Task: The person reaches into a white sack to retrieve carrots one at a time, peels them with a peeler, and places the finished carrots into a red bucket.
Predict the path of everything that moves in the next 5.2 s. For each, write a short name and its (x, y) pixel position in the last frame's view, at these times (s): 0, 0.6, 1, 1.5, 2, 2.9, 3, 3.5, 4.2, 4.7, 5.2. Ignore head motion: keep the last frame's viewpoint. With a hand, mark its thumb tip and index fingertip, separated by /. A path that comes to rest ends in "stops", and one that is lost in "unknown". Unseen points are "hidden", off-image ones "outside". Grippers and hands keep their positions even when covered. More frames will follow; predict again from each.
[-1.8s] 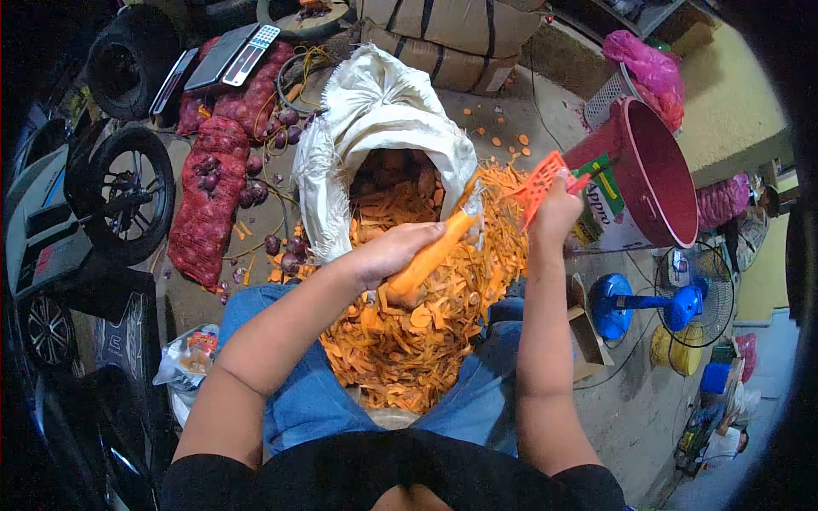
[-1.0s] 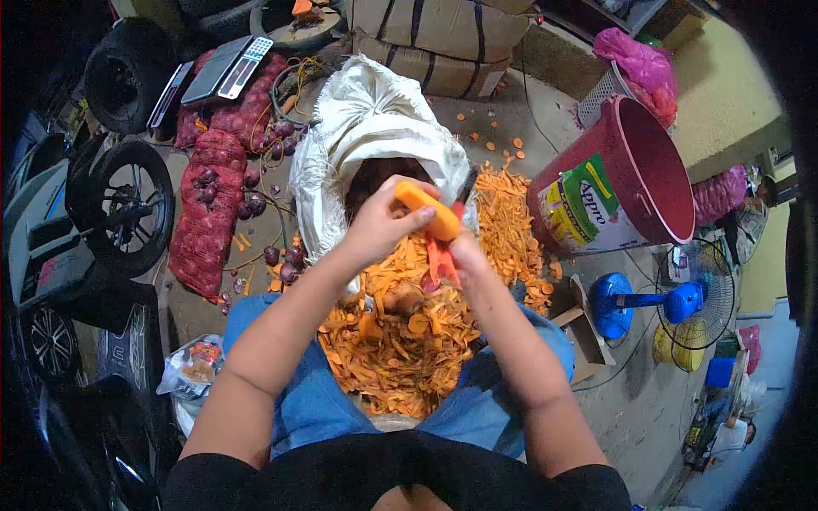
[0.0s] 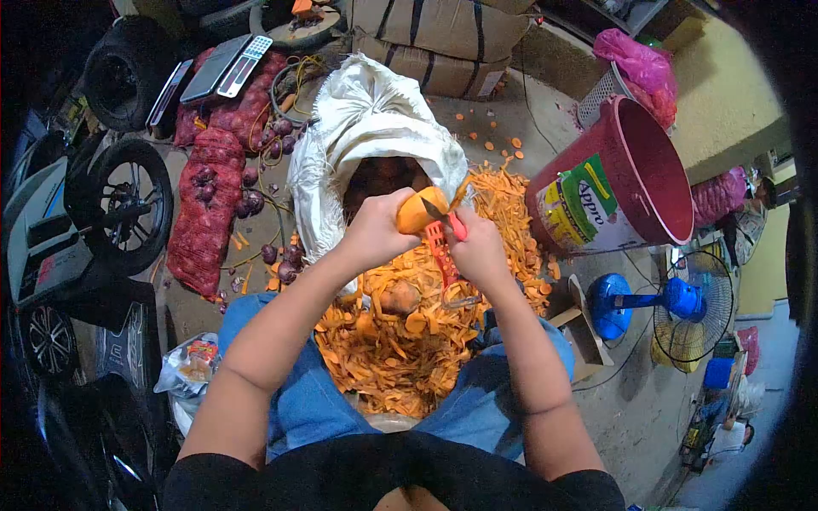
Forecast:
slim peeled carrot: (421, 211) (393, 235) (412, 254) (642, 143) hidden hidden hidden hidden hidden hidden hidden
large thick carrot: hidden hidden hidden hidden hidden hidden hidden (407, 190) (409, 230) (411, 253) (426, 276)
orange-red plastic peeler: (442, 255) (453, 240) (442, 276) (625, 190) (489, 230) (492, 231) (493, 229) (508, 221) (478, 215) (429, 236) (523, 191)
red-handled knife: (447, 220) (479, 187) (451, 219) (673, 171) (502, 212) (508, 221) (513, 219) (552, 185) (530, 185) (477, 197) (566, 187)
left hand: (416, 236)/(418, 210) (384, 251)/(384, 231) (420, 274)/(411, 240) (368, 207)/(361, 184) (355, 236)/(353, 239) (392, 167)/(388, 165) (389, 167)/(389, 170) (375, 223)/(410, 204) (395, 203)/(430, 221) (408, 216)/(436, 227) (427, 245)/(445, 272)
right hand: (450, 225)/(457, 220) (454, 204)/(446, 209) (432, 242)/(430, 248) (655, 159)/(644, 163) (496, 219)/(495, 212) (497, 215)/(499, 219) (500, 214)/(502, 218) (524, 186)/(522, 202) (497, 181)/(484, 194) (449, 198)/(445, 202) (546, 176)/(536, 185)

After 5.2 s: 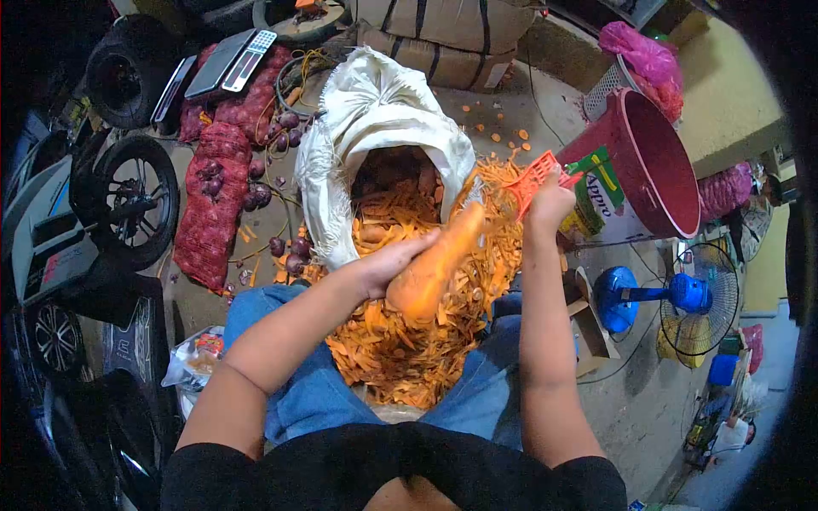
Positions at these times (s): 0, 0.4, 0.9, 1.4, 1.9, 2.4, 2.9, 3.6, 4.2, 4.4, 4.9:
large thick carrot: (436, 266) (417, 243) (428, 236) (438, 252) (445, 260) (448, 268) (443, 262) (429, 233) (436, 247) (438, 257) (441, 260)
orange-red plastic peeler: (532, 181) (436, 221) (460, 206) (519, 186) (537, 182) (530, 182) (499, 190) (591, 191) (529, 177) (523, 175) (536, 176)
red-handled knife: (574, 178) (489, 183) (513, 184) (567, 176) (582, 181) (569, 176) (540, 178) (645, 202) (578, 174) (564, 174) (578, 171)
left hand: (436, 234)/(455, 261) (415, 207)/(440, 220) (423, 212)/(448, 227) (437, 224)/(455, 244) (443, 231)/(459, 249) (449, 239)/(464, 246) (445, 226)/(458, 241) (426, 209)/(442, 206) (436, 221)/(451, 220) (439, 226)/(454, 226) (438, 234)/(453, 237)
right hand: (554, 167)/(544, 176) (462, 187)/(459, 193) (486, 175)/(479, 182) (542, 167)/(535, 171) (560, 172)/(553, 177) (555, 165)/(548, 170) (527, 170)/(521, 179) (624, 183)/(618, 181) (547, 164)/(552, 164) (545, 159)/(549, 161) (559, 160)/(559, 169)

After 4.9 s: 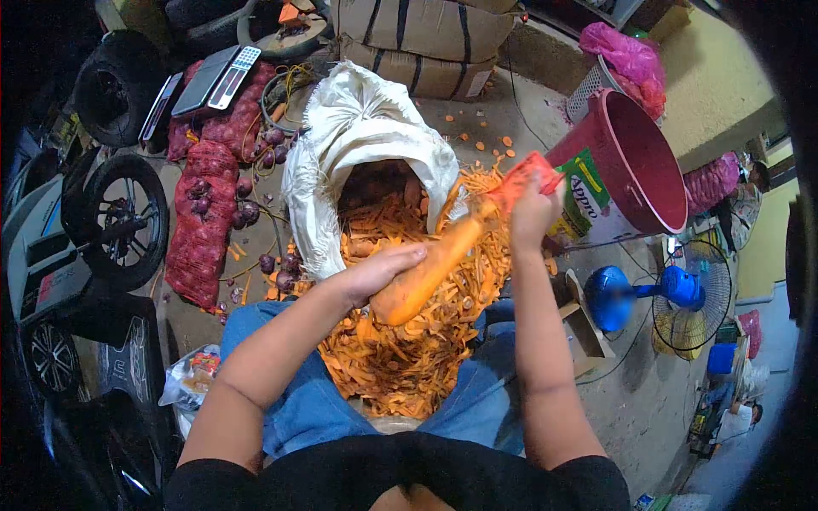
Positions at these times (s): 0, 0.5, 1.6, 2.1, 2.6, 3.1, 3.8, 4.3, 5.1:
large thick carrot: (427, 272) (419, 264) (414, 247) (437, 282) (410, 258) (418, 240) (418, 254) (431, 267) (417, 235)
orange-red plastic peeler: (518, 184) (509, 184) (455, 208) (519, 185) (426, 233) (481, 192) (499, 186) (523, 184) (461, 201)
red-handled knife: (560, 176) (556, 175) (499, 188) (552, 181) (459, 207) (531, 180) (549, 177) (566, 181) (513, 185)
left hand: (422, 247)/(438, 249) (415, 239)/(430, 250) (411, 219)/(433, 232) (438, 246)/(453, 261) (412, 214)/(434, 223) (409, 209)/(432, 222) (416, 223)/(434, 235) (429, 235)/(444, 244) (411, 209)/(433, 220)
right hand: (540, 166)/(541, 176) (532, 169)/(524, 174) (475, 182)/(466, 191) (542, 173)/(539, 181) (440, 201)/(442, 207) (507, 172)/(504, 178) (519, 170)/(508, 176) (542, 171)/(533, 183) (488, 179)/(481, 185)

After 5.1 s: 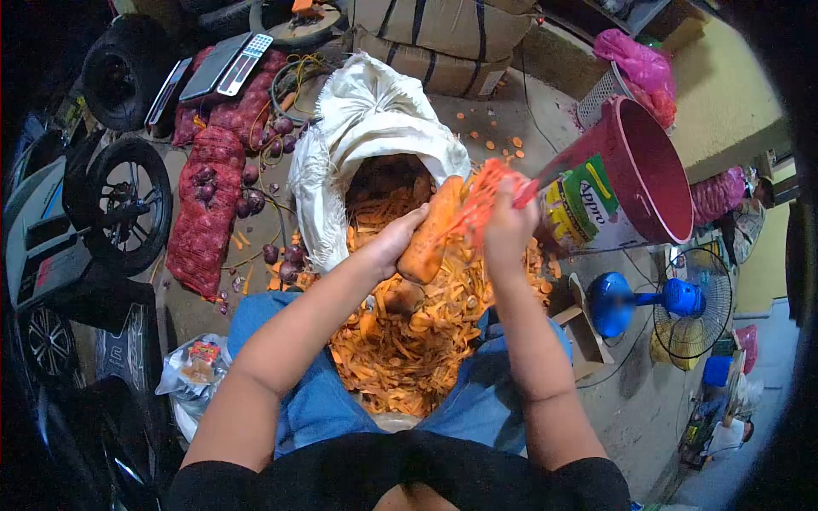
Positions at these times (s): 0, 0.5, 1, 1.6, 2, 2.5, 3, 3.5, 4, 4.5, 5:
large thick carrot: (431, 233) (432, 233) (432, 245) (421, 259) (433, 256) (447, 274) (434, 260) (423, 256) (419, 255) (415, 251) (428, 247)
orange-red plastic peeler: (479, 201) (549, 192) (457, 228) (445, 232) (517, 189) (526, 191) (473, 203) (437, 228) (432, 235) (435, 229) (493, 192)
red-handled knife: (532, 188) (602, 195) (509, 198) (497, 199) (569, 182) (563, 182) (516, 186) (476, 202) (468, 207) (486, 195) (544, 181)
left hand: (426, 206)/(447, 218) (424, 205)/(439, 209) (431, 214)/(454, 225) (429, 217)/(451, 226) (431, 227)/(449, 245) (445, 242)/(461, 250) (439, 226)/(460, 233) (423, 214)/(444, 212) (426, 216)/(445, 213) (423, 218)/(442, 213) (428, 226)/(448, 234)
right hand: (508, 179)/(500, 185) (572, 178)/(564, 179) (483, 195)/(477, 197) (482, 194)/(474, 200) (542, 173)/(529, 180) (552, 174)/(547, 181) (506, 176)/(500, 183) (462, 195)/(461, 199) (451, 203)/(452, 207) (463, 194)/(458, 199) (520, 171)/(510, 176)

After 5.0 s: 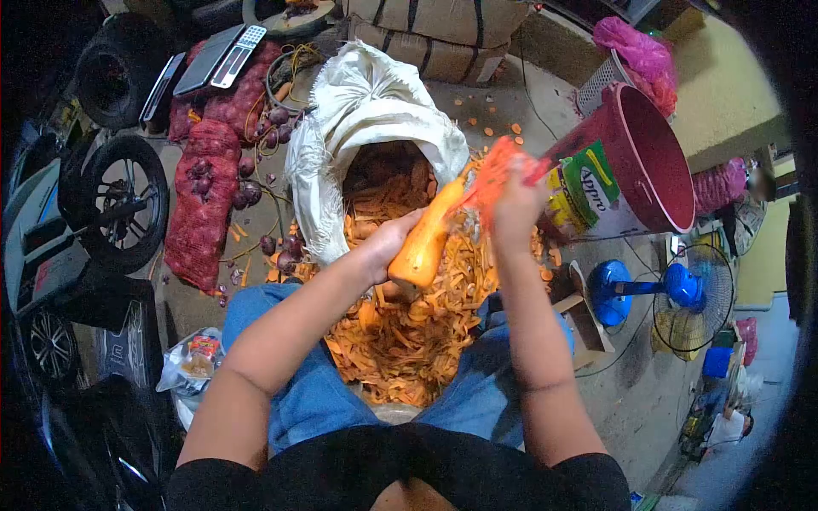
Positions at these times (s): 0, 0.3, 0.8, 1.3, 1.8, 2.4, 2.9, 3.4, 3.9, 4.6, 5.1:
large thick carrot: (426, 235) (440, 264) (433, 261) (436, 259) (422, 223) (440, 250) (417, 241) (414, 241) (428, 257) stops
orange-red plastic peeler: (491, 178) (514, 171) (503, 175) (502, 179) (493, 184) (524, 172) (561, 170) (482, 188) (513, 172) (466, 195) (469, 184)
red-handled knife: (544, 166) (554, 168) (545, 167) (547, 171) (544, 172) (562, 170) (614, 177) (531, 175) (563, 170) (511, 177) (514, 166)
left hand: (424, 213)/(446, 221) (443, 233)/(459, 246) (433, 223)/(453, 238) (437, 219)/(454, 241) (414, 197)/(437, 209) (440, 223)/(455, 242) (419, 215)/(436, 224) (411, 209)/(437, 229) (424, 220)/(453, 241) (427, 222)/(449, 246) (421, 212)/(445, 233)
right hand: (519, 156)/(509, 161) (543, 157)/(539, 165) (531, 156)/(523, 161) (532, 161)/(526, 165) (522, 159)/(510, 174) (545, 158)/(540, 165) (590, 162)/(581, 162) (513, 164)/(501, 171) (543, 157)/(526, 167) (495, 167)/(492, 173) (500, 160)/(492, 166)

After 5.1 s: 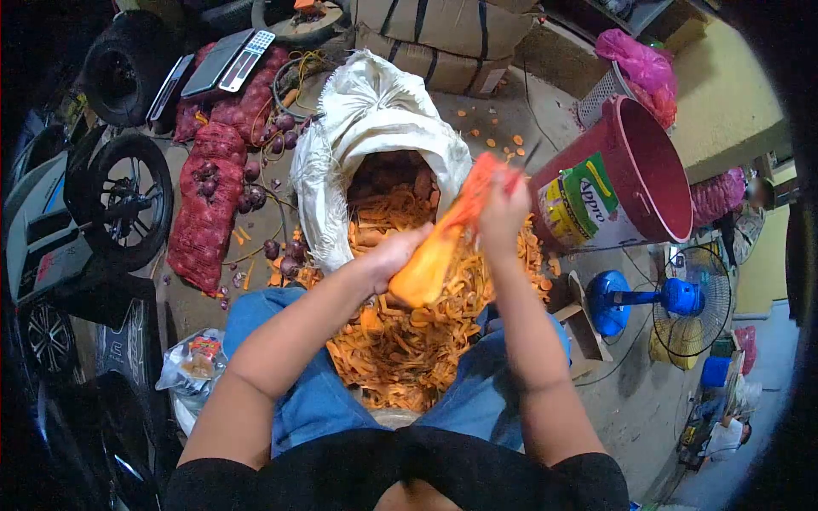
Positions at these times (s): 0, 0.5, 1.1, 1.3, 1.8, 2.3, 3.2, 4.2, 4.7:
large thick carrot: (428, 262) (433, 265) (440, 262) (426, 251) (423, 248) (424, 239) (434, 250) stops
orange-red plastic peeler: (473, 193) (482, 195) (541, 180) (463, 213) (448, 230) (450, 223) (511, 190) (505, 186) (519, 182)
red-handled knife: (516, 176) (527, 181) (581, 180) (521, 193) (503, 202) (507, 196) (568, 177) (559, 177) (575, 173)
left hand: (426, 220)/(449, 240) (439, 227)/(458, 246) (443, 231)/(455, 252) (436, 213)/(455, 237) (434, 215)/(457, 233) (429, 212)/(454, 230) (433, 226)/(452, 249) stops
right hand: (502, 170)/(495, 176) (512, 172)/(506, 175) (563, 171)/(557, 177) (492, 187)/(488, 191) (493, 185)/(484, 193) (483, 191)/(476, 195) (542, 170)/(531, 178) (534, 165)/(525, 167) (548, 164)/(537, 167)

